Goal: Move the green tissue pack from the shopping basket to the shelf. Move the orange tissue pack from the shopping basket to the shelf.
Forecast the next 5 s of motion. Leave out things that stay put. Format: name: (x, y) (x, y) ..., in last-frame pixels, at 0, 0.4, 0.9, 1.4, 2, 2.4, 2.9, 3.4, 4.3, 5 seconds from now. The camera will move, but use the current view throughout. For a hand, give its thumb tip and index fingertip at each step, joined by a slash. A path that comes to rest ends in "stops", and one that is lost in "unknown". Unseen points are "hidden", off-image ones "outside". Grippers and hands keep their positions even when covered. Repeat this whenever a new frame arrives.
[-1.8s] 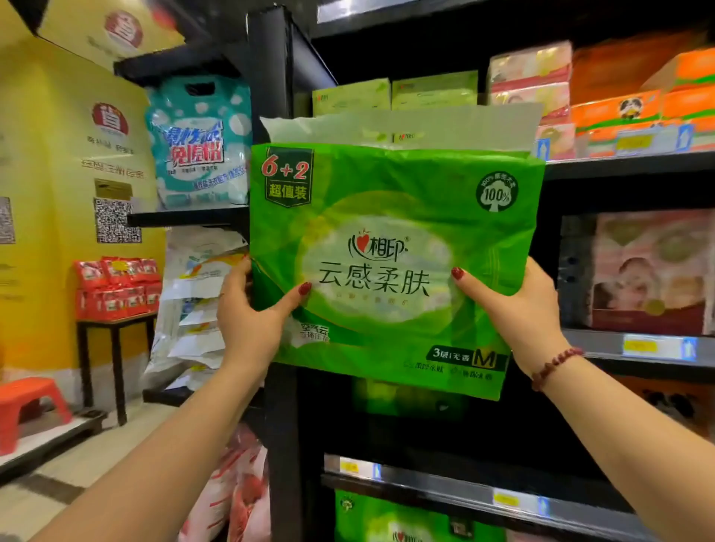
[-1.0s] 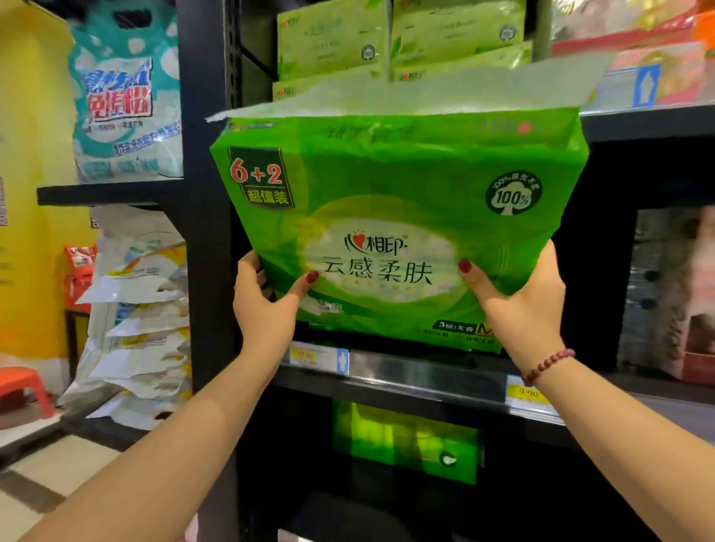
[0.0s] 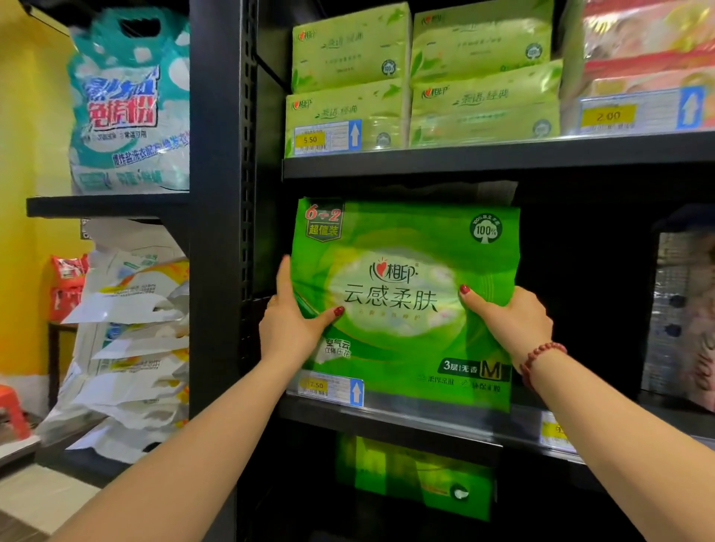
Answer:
green tissue pack: (402, 300) (406, 306) (405, 309) (404, 305) (398, 303) (357, 280) stops
left hand: (341, 305)/(291, 260) (352, 302)/(311, 257) (352, 307)/(311, 258) (345, 322)/(323, 277) (354, 335)/(344, 293) (289, 478)/(274, 421) outside unknown
right hand: (458, 285)/(482, 302) (461, 279)/(491, 302) (452, 307)/(489, 301) (449, 323)/(508, 271) (431, 340)/(447, 300) (406, 485)/(402, 423) outside outside outside outside

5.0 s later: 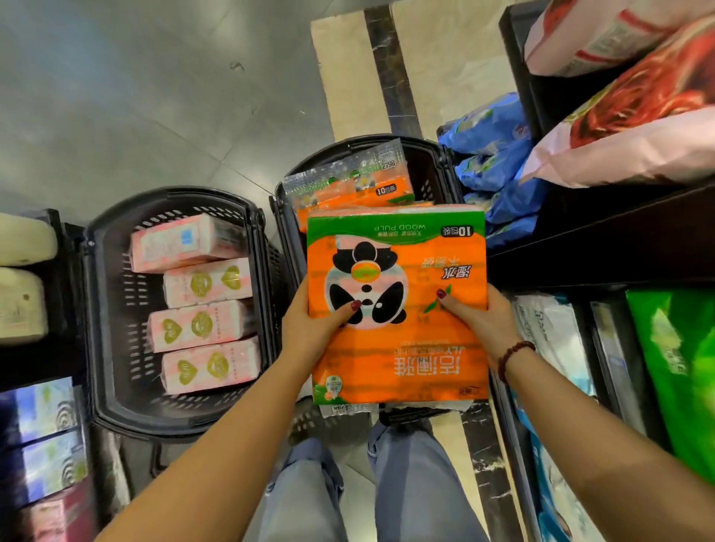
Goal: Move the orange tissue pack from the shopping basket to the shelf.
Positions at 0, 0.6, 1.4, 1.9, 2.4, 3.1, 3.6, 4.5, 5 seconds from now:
orange panda tissue pack: (398, 307) (418, 527) hidden hidden hidden hidden hidden hidden hidden
left hand: (356, 303)/(329, 273) (354, 439)/(341, 344) unknown
right hand: (438, 294)/(452, 281) (514, 529)/(548, 472) unknown

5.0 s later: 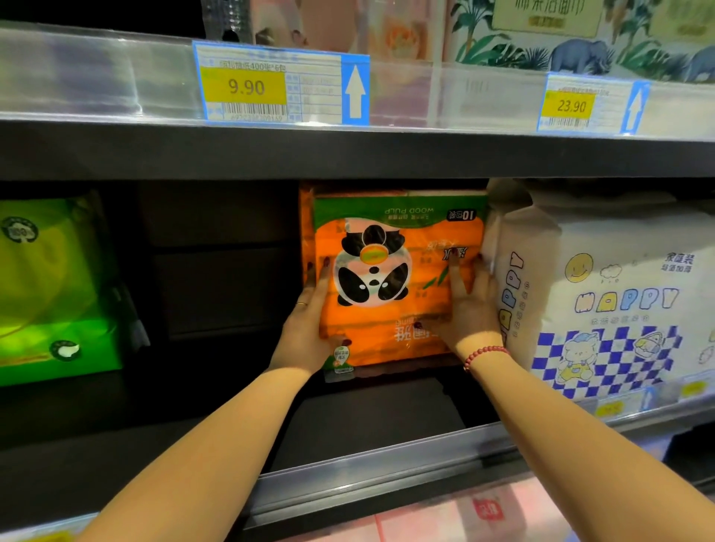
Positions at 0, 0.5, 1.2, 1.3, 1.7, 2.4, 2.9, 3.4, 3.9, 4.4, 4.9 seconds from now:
orange panda tissue pack: (399, 282) (402, 282) (425, 275) stops
left hand: (343, 330)/(324, 262) (326, 335)/(319, 269) outside unknown
right hand: (420, 317)/(456, 253) (428, 321)/(443, 280) outside/(105, 539) outside unknown

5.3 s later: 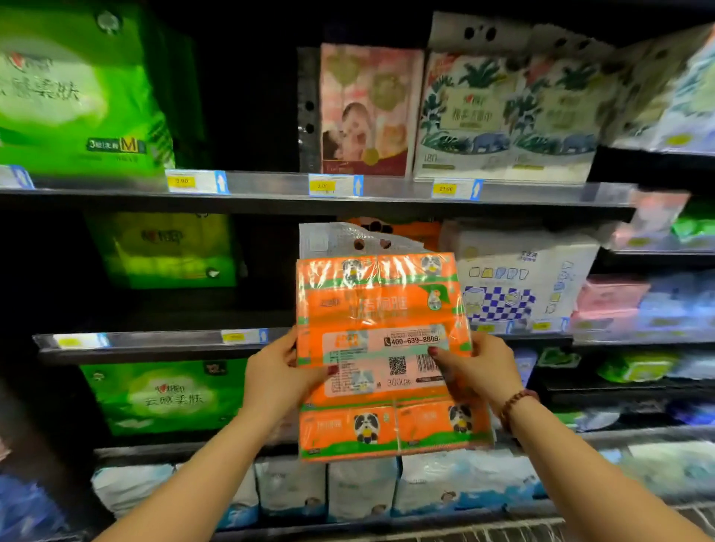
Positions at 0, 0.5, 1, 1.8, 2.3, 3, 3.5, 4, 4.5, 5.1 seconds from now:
orange panda tissue pack: (385, 355) (399, 313) (390, 275) (390, 265) (392, 266) (394, 263) (393, 264) (358, 285) stops
left hand: (335, 369)/(322, 331) (355, 322)/(346, 299) (355, 274)/(348, 259) (354, 279)/(345, 263) (360, 297)/(348, 265) (360, 299)/(350, 267) (353, 296)/(350, 262) (272, 368)/(261, 335) outside outside
right hand: (430, 349)/(439, 349) (435, 309)/(450, 319) (420, 270)/(428, 272) (418, 275)/(432, 270) (404, 302)/(425, 272) (408, 299)/(428, 279) (406, 298)/(420, 270) (349, 351)/(355, 325) (154, 456)/(164, 419) outside

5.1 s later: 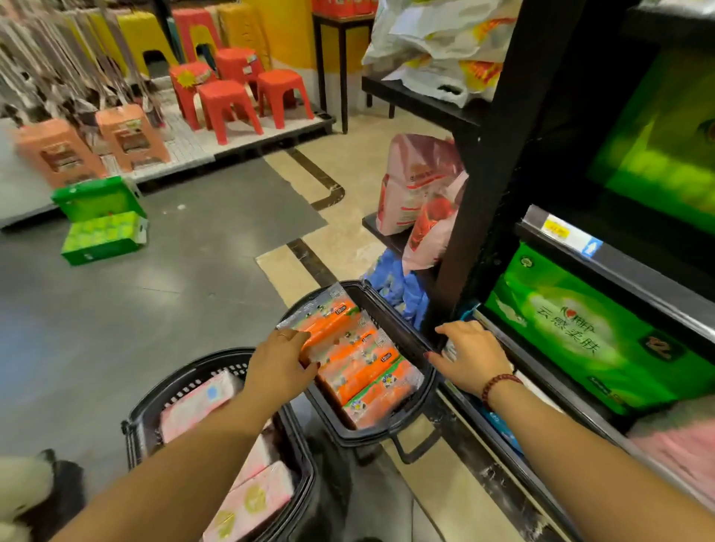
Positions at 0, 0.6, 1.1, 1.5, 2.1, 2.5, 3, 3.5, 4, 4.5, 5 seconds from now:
orange panda tissue pack: (382, 393) (382, 393) (382, 393) (383, 396) (383, 368) (391, 345) (576, 292) outside hidden hidden hidden
left hand: (317, 360)/(309, 333) (350, 370)/(326, 362) (370, 393)/(335, 404) (369, 399)/(353, 409) (364, 368)/(353, 386) (363, 332)/(336, 352) (549, 244)/(500, 233) outside unknown
right hand: (426, 349)/(435, 330) (394, 347)/(398, 335) (388, 378)/(402, 360) (384, 377)/(401, 373) (391, 345)/(406, 351) (415, 326)/(437, 338) (672, 299)/(702, 298) unknown

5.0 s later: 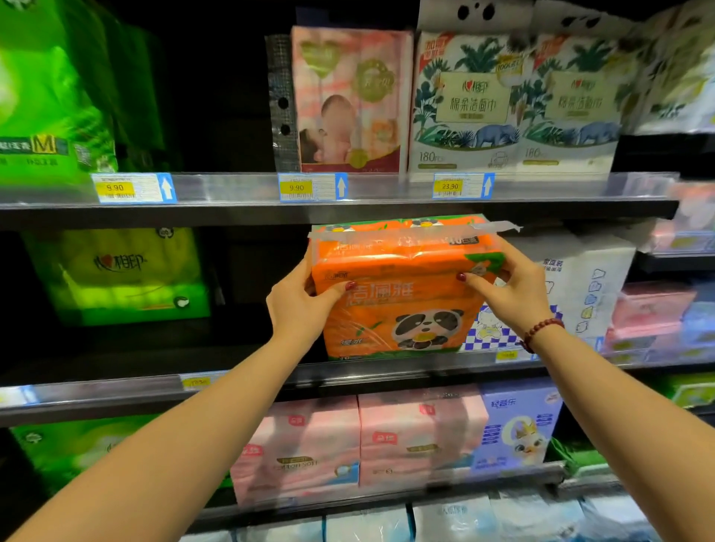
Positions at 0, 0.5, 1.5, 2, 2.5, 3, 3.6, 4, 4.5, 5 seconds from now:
left hand: (350, 278)/(329, 250) (352, 278)/(330, 250) (354, 290)/(322, 242) (360, 297)/(323, 238) (311, 338)/(296, 287) outside unknown
right hand: (462, 274)/(471, 241) (456, 272)/(465, 254) (431, 288)/(467, 238) (419, 309)/(448, 248) (396, 338)/(410, 287) (158, 503)/(171, 425) outside outside outside outside

